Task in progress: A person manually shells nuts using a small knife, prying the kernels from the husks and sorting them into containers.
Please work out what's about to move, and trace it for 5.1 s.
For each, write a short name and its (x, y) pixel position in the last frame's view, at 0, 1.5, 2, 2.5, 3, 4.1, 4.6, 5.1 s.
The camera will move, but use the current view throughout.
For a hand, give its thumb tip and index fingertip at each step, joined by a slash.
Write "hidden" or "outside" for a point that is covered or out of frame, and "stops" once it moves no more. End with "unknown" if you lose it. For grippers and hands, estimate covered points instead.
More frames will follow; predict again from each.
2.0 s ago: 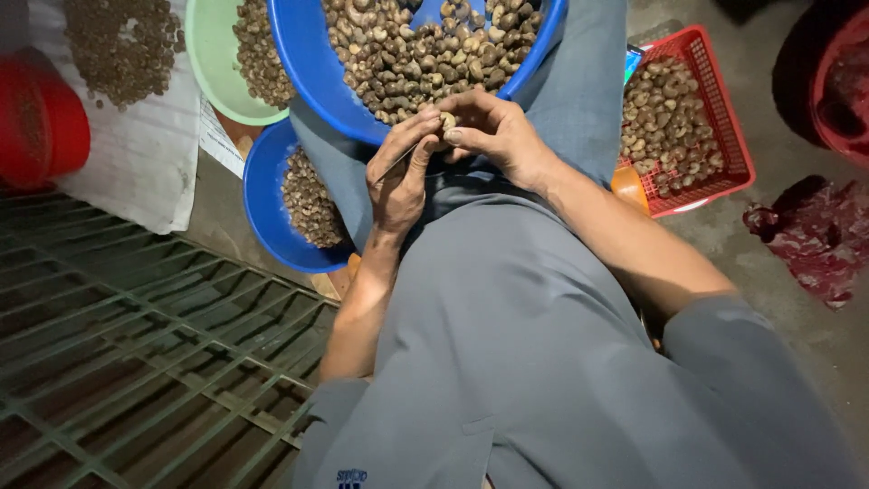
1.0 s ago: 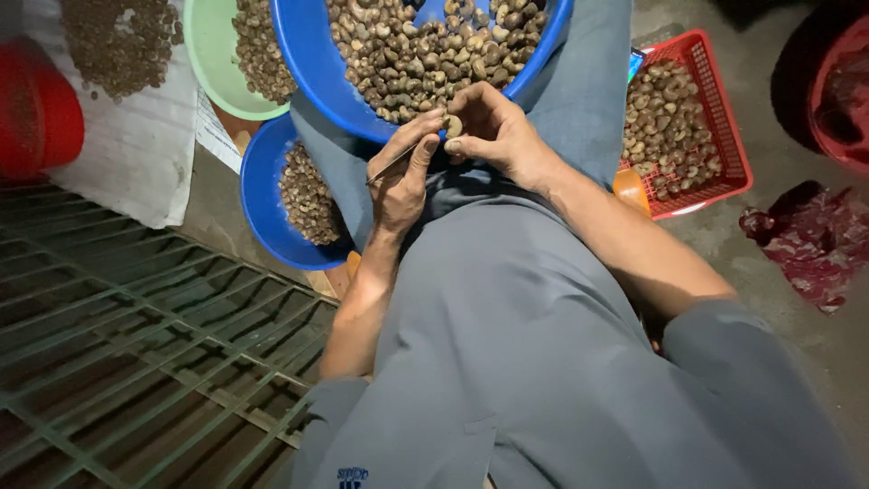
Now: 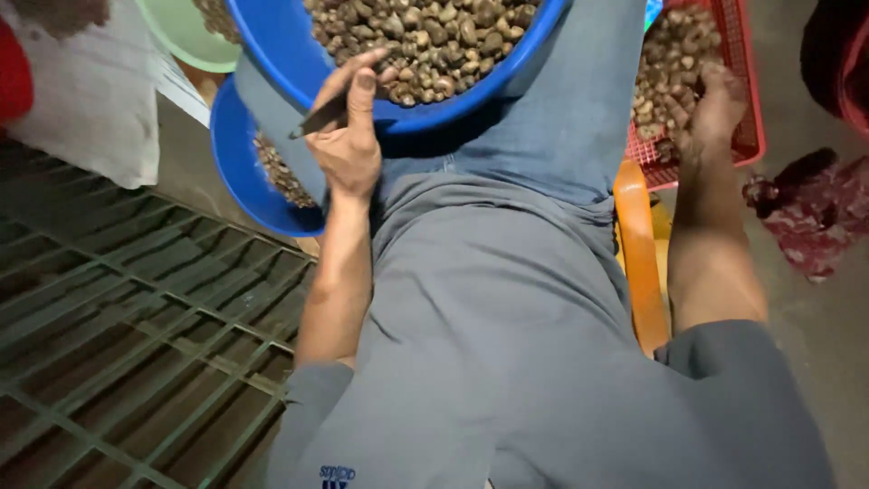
small dark knife: (326, 114) (347, 13) (349, 10) (350, 10) (349, 16) (351, 18) (358, 10) (342, 38)
left hand: (366, 80)/(369, 59) outside outside outside (386, 2)/outside (387, 5)/outside outside (376, 21)/(384, 12)
right hand: (711, 70)/(709, 63) (636, 26)/outside (644, 34)/outside (643, 25)/outside (638, 21)/outside outside outside outside

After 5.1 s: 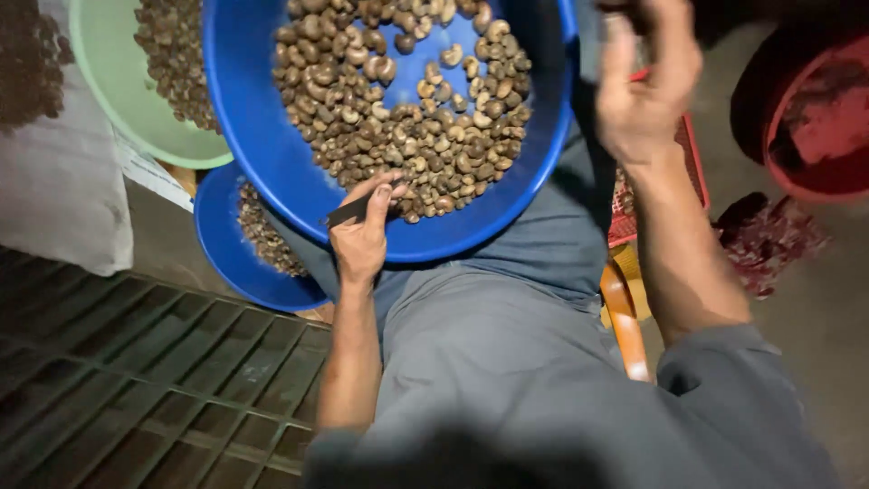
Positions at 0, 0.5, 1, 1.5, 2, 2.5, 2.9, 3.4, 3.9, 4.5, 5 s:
small dark knife: (353, 209) (337, 221) (337, 215) (357, 227) (360, 225) (354, 227) (358, 219) (361, 221) (357, 219) stops
cashew nut: hidden hidden (373, 94) (419, 179) stops
left hand: (384, 192)/(389, 179) (368, 202)/(376, 186) (367, 193)/(376, 178) (389, 199)/(397, 184) (393, 203)/(400, 190) (388, 197)/(393, 184) (390, 195)/(395, 180) (387, 200)/(395, 186) (383, 199)/(392, 186) stops
right hand: (607, 24)/outside (398, 76)/(376, 48) (389, 102)/(386, 81) (430, 188)/(421, 166) (428, 188)/(422, 164) (427, 189)/(421, 167) (432, 187)/(423, 164) (430, 182)/(417, 159) (433, 180)/(421, 162) stops

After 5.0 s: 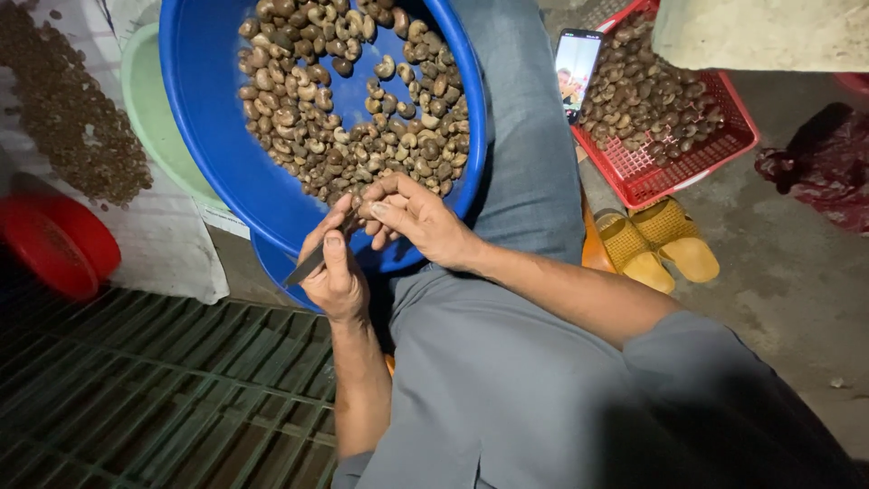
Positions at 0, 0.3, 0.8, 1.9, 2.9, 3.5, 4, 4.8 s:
right hand: (376, 206)/(366, 195) (377, 206)/(366, 196) (377, 212)/(368, 191) (372, 221)/(366, 191) stops

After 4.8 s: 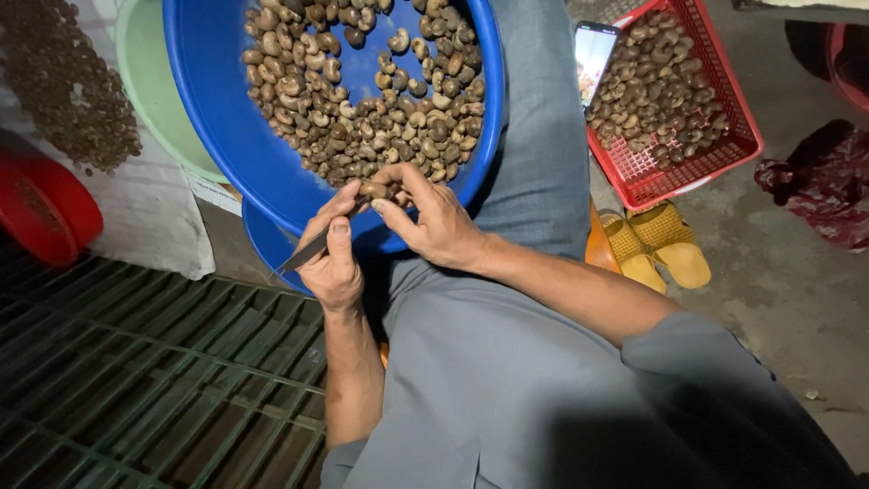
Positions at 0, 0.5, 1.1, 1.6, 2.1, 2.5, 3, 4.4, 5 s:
small dark knife: (311, 247) (313, 255) (314, 259) (313, 257) (315, 240) (322, 231) (310, 241) (281, 238) (307, 239)
cashew nut: (372, 190) (368, 194) (373, 199) (374, 203) (378, 197) (628, 25) hidden hidden hidden
cashew nut: hidden hidden hidden hidden hidden hidden hidden (336, 148) (360, 191)
left hand: (340, 220)/(348, 204) (347, 221)/(352, 207) (346, 222)/(354, 207) (348, 222)/(357, 207) (334, 211)/(348, 199) (349, 207)/(356, 191) (337, 219)/(340, 203) (296, 215)/(310, 193) (333, 213)/(343, 198)
right hand: (376, 203)/(374, 180) (376, 206)/(373, 184) (376, 209)/(377, 188) (378, 208)/(377, 195) (379, 205)/(378, 185) (611, 44)/(633, 24) (650, 70)/(703, 30) (345, 151)/(328, 138) (363, 206)/(349, 168)

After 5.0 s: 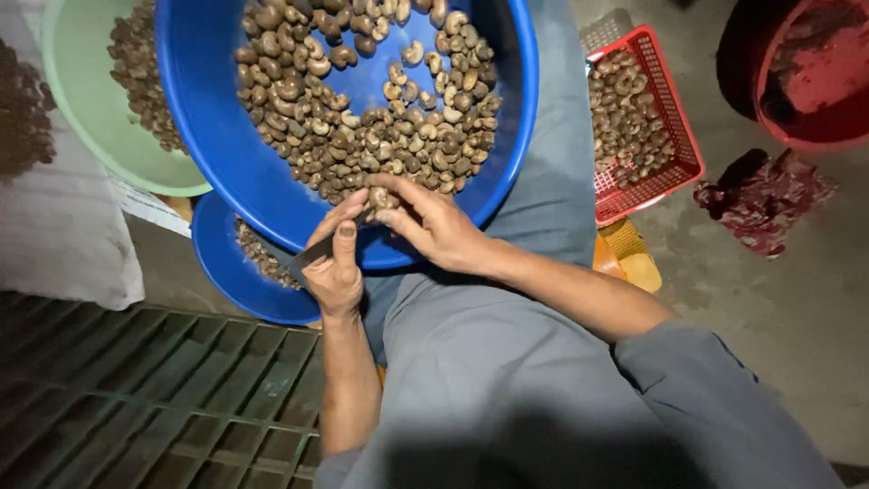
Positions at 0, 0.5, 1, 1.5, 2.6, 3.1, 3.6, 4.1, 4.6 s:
small dark knife: (322, 249) (308, 257) (307, 254) (313, 249) (313, 248) (312, 249) stops
left hand: (351, 222)/(360, 207) (349, 229)/(354, 218) (343, 224)/(349, 212) (346, 222)/(351, 210) (341, 222)/(348, 211) (340, 225)/(346, 215) stops
right hand: (384, 216)/(370, 176) (383, 226)/(372, 185) (387, 212)/(371, 175) (388, 209)/(371, 181) (387, 208)/(383, 187) (392, 198)/(379, 185) (388, 202)/(375, 174) (381, 210)/(367, 174) (381, 211)/(367, 179)

